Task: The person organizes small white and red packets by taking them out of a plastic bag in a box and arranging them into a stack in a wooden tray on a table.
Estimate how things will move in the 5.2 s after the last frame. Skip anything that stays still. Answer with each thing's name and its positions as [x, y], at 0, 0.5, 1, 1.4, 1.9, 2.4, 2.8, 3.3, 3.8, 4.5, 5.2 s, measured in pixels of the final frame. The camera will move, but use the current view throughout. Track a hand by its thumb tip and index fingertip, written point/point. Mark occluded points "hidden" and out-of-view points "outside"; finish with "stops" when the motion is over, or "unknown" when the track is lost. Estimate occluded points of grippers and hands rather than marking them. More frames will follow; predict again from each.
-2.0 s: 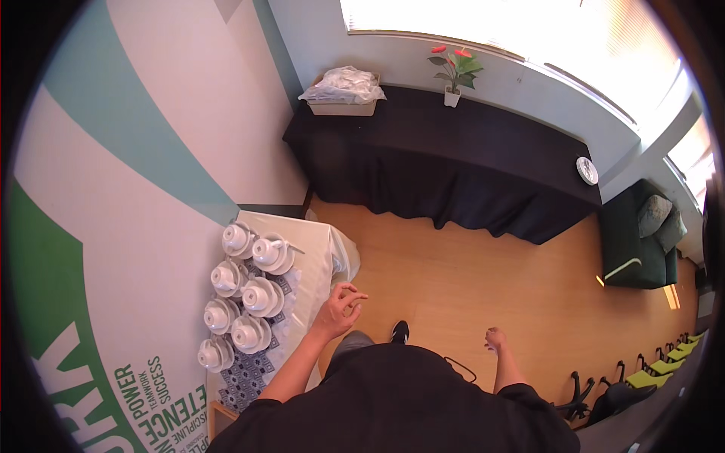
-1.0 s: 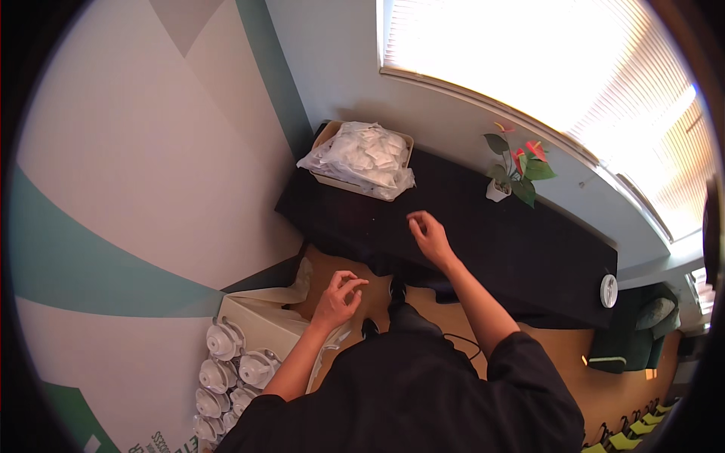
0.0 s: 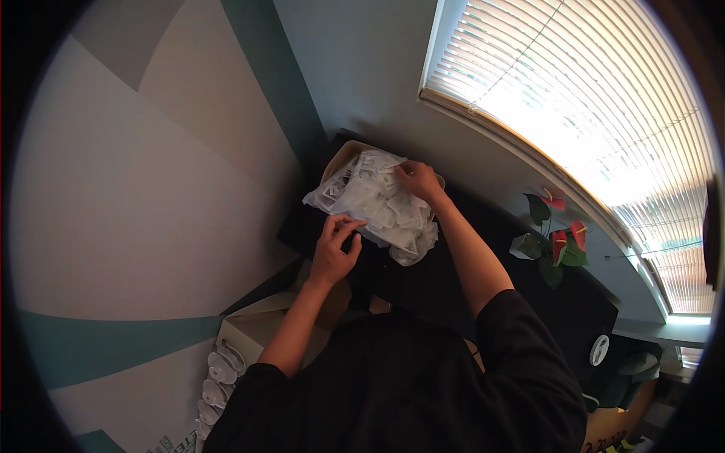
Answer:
stack of small white packets: hidden hidden hidden hidden hidden hidden [408, 170] [411, 177] [388, 196] [378, 210] [360, 214]
left hand: [358, 237]/[364, 223] [382, 184]/[387, 163] [378, 191]/[384, 166] [379, 191]/[385, 167] [381, 193]/[385, 168] [383, 193]/[385, 166] [393, 199]/[391, 163] [394, 194]/[389, 160] [382, 179]/[392, 172] [373, 195]/[365, 183] [358, 195]/[359, 188]
right hand: [396, 169]/[400, 168] [404, 165]/[408, 165] [399, 174]/[395, 166] [394, 172]/[399, 181] [388, 169]/[392, 176] [397, 169]/[404, 169] [403, 164]/[407, 166] [414, 172]/[417, 175] [394, 198]/[395, 199] [387, 194]/[388, 185] [404, 188]/[401, 171]

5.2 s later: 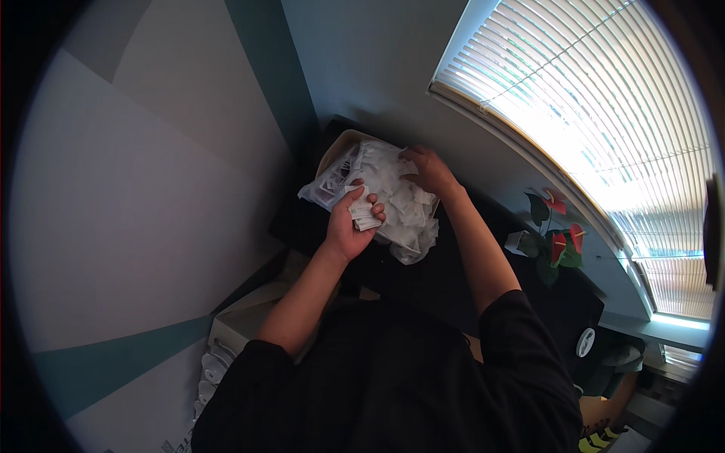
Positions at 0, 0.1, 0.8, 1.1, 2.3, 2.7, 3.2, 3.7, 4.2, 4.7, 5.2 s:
stack of small white packets: [362, 211] [363, 211] [363, 211] [363, 209] [385, 202] [386, 200] [388, 203] [376, 207] [364, 213] [367, 210] [383, 207]
left hand: [362, 191]/[361, 183] [361, 189]/[361, 186] [358, 190]/[361, 186] [354, 188]/[361, 184] [378, 178]/[386, 171] [370, 179]/[383, 173] [367, 176]/[392, 173] [374, 186]/[382, 177] [361, 190]/[366, 188] [368, 187]/[372, 180] [375, 184]/[387, 182]
right hand: [405, 180]/[402, 162] [405, 181]/[400, 161] [401, 187]/[394, 170] [404, 189]/[398, 172] [395, 200]/[397, 195] [404, 190]/[406, 188] [396, 196]/[401, 191] [414, 167]/[416, 163] [395, 191]/[397, 175] [411, 161]/[418, 158] [393, 192]/[393, 191]

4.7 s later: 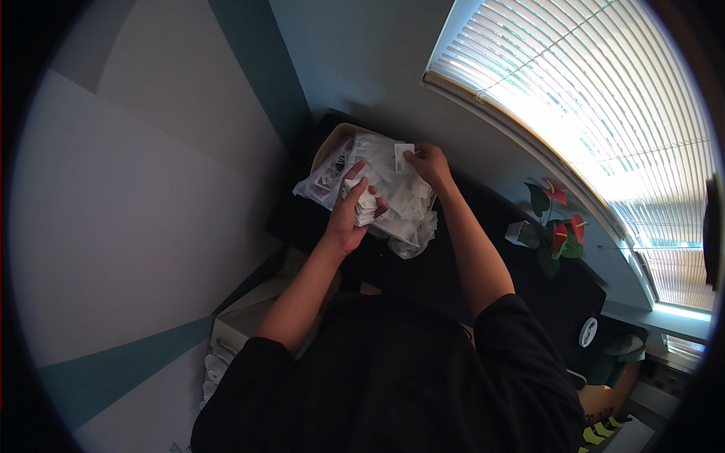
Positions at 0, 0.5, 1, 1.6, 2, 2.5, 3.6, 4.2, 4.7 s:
stack of small white packets: [362, 205] [379, 201] [370, 210] [358, 213] [356, 213] [352, 214] [355, 294] [314, 434] outside
left hand: [362, 182]/[367, 174] [369, 179]/[382, 176] [369, 197]/[372, 183] [355, 193]/[359, 184] [349, 191]/[358, 177] [345, 194]/[353, 182] [356, 288]/[353, 275] [316, 437]/[300, 425] outside
right hand: [407, 153]/[413, 150] [388, 186]/[388, 185] [397, 163]/[398, 155] [389, 181]/[389, 161] [386, 180]/[396, 163] [386, 176]/[399, 166] [365, 277]/[351, 291] [310, 429]/[314, 432] outside

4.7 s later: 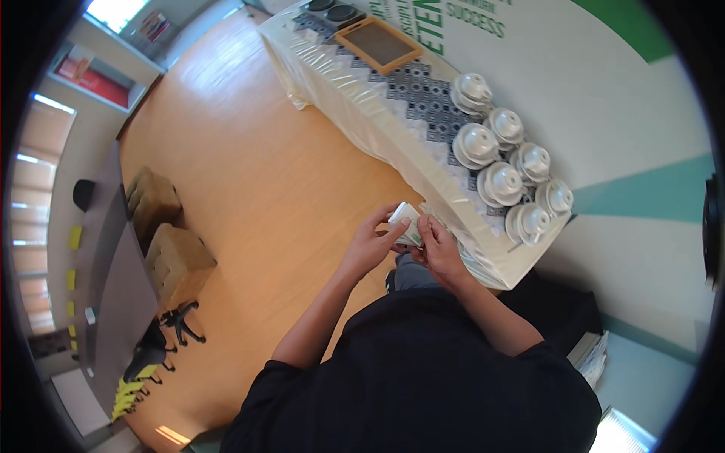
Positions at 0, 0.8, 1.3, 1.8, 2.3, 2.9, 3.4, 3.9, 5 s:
stack of small white packets: [407, 223] [334, 105] [355, 67] [389, 54] [408, 51] stops
left hand: [405, 220]/[405, 206] [329, 103]/[330, 103] [352, 68]/[359, 63] [383, 59]/[394, 53] [401, 58]/[410, 49] [404, 56]/[411, 46] [402, 54]/[409, 45] [403, 55]/[406, 46] [405, 55]/[405, 54]
right hand: [423, 218]/[409, 227] [341, 104]/[342, 109] [359, 78]/[374, 74] [386, 61]/[399, 57] [405, 58]/[415, 52] [411, 64]/[420, 54] stops

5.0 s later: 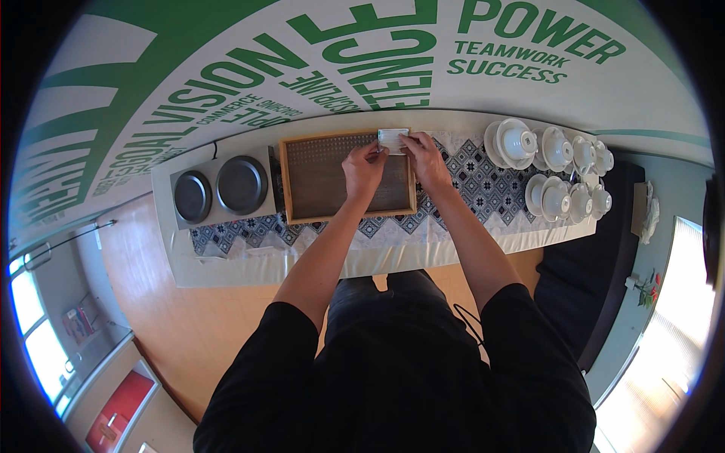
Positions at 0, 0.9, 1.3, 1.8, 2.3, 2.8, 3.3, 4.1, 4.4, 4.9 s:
left hand: [388, 150]/[378, 142] [369, 210]/[369, 203] [436, 252]/[440, 247] [542, 294]/[543, 290] [572, 280]/[573, 276] [614, 260]/[616, 256] [627, 237]/[628, 232] [634, 226]/[635, 221] [635, 222]/[636, 218] [646, 220]/[648, 217]
right hand: [407, 152]/[399, 137] [456, 273]/[455, 262] [483, 310]/[483, 303] [521, 343]/[521, 337] [548, 323]/[548, 317] [598, 295]/[598, 291] [644, 249]/[645, 246] [644, 209]/[645, 210] stops

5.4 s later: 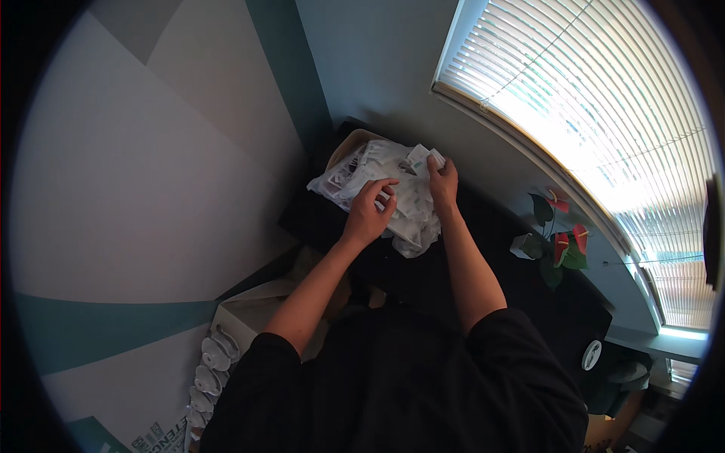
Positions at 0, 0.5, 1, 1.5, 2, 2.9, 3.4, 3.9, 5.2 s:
stack of small white packets: [425, 160] [401, 181] [395, 191] [382, 194] [373, 198] [375, 195] [376, 195] [397, 204] [316, 358]
left hand: [396, 198]/[397, 182] [393, 170]/[396, 169] [397, 182]/[407, 183] [383, 182]/[395, 182] [374, 187]/[387, 187] [375, 184]/[377, 172] [375, 181]/[382, 176] [382, 183]/[406, 185] [296, 358]/[305, 352]
right hand: [427, 157]/[433, 159] [410, 175]/[409, 170] [404, 187]/[406, 169] [409, 166]/[405, 163] [408, 186]/[409, 174] [405, 174]/[415, 176] [426, 156]/[427, 156] [404, 203]/[402, 190] [328, 342]/[330, 348]

